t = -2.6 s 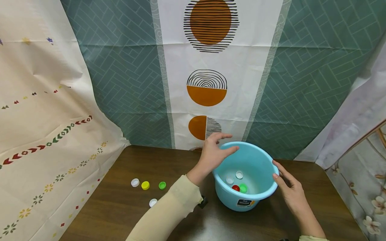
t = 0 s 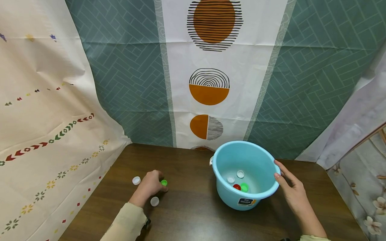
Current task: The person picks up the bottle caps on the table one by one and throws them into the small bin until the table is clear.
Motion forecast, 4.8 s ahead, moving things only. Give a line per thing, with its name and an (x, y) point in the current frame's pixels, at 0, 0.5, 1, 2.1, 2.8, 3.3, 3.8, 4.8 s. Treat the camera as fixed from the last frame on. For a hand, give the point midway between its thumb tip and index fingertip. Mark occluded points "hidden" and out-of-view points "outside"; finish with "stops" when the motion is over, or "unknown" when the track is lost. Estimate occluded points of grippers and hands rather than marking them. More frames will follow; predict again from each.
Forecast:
green bottle cap: (164, 183) (164, 182) (166, 180) (177, 161) (185, 153) (192, 149) (202, 144) (227, 141)
left hand: (164, 185) (163, 187) (164, 183) (177, 163) (185, 155) (192, 150) (204, 146) (228, 142)

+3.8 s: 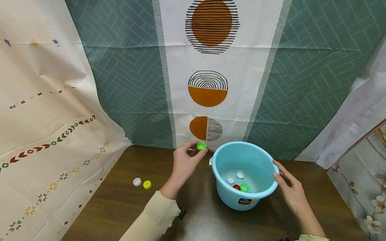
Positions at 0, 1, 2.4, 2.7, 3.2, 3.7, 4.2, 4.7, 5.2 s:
green bottle cap: (201, 145) (226, 142) (228, 172) stops
left hand: (203, 147) (227, 143) (236, 142) (235, 142) (218, 142) (184, 151) (168, 172) (161, 196) (155, 204)

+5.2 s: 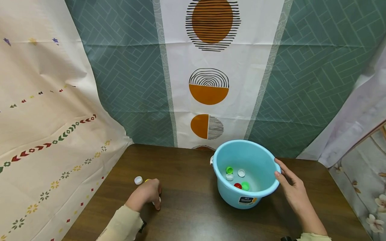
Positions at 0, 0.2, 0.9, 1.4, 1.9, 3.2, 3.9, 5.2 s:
white bottle cap: (159, 200) (159, 200) (164, 190) (168, 184) (174, 171) (194, 146) (209, 141) (241, 141)
left hand: (156, 202) (156, 202) (158, 194) (166, 185) (174, 173) (195, 147) (211, 142) (242, 143)

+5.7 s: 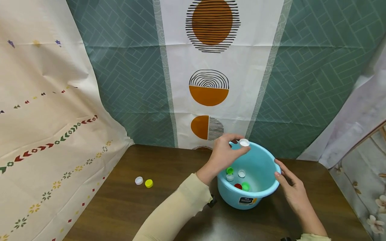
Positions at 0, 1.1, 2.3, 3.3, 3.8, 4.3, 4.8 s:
white bottle cap: (244, 143) (238, 179) stops
yellow bottle cap: (149, 183) (149, 183) (149, 183) (151, 183) (152, 183) (153, 184) (162, 175)
left hand: (246, 144) (231, 140) (161, 161) (153, 184) (148, 184) (147, 186) (160, 176)

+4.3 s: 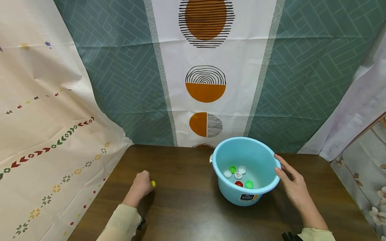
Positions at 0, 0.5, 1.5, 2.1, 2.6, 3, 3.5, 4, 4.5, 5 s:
yellow bottle cap: (153, 183) (161, 174) (174, 159) (181, 150) (189, 143) (203, 139) (219, 136) (238, 137) (251, 138) (255, 143)
left hand: (148, 186) (160, 176) (174, 160) (181, 150) (191, 144) (204, 140) (220, 136) (239, 138) (253, 138) (258, 140)

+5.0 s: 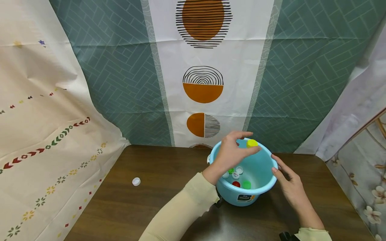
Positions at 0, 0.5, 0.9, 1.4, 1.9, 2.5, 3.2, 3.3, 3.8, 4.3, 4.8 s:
yellow bottle cap: (252, 143) (236, 161) (223, 176) stops
white bottle cap: (136, 181) (136, 181) (136, 181) (136, 181) (136, 181) (136, 181) (138, 180) (138, 180) (141, 179) (143, 177) (149, 168)
left hand: (255, 141) (253, 140) (244, 140) (207, 137) (168, 142) (140, 162) (139, 181) (139, 182) (139, 183) (140, 179) (147, 169)

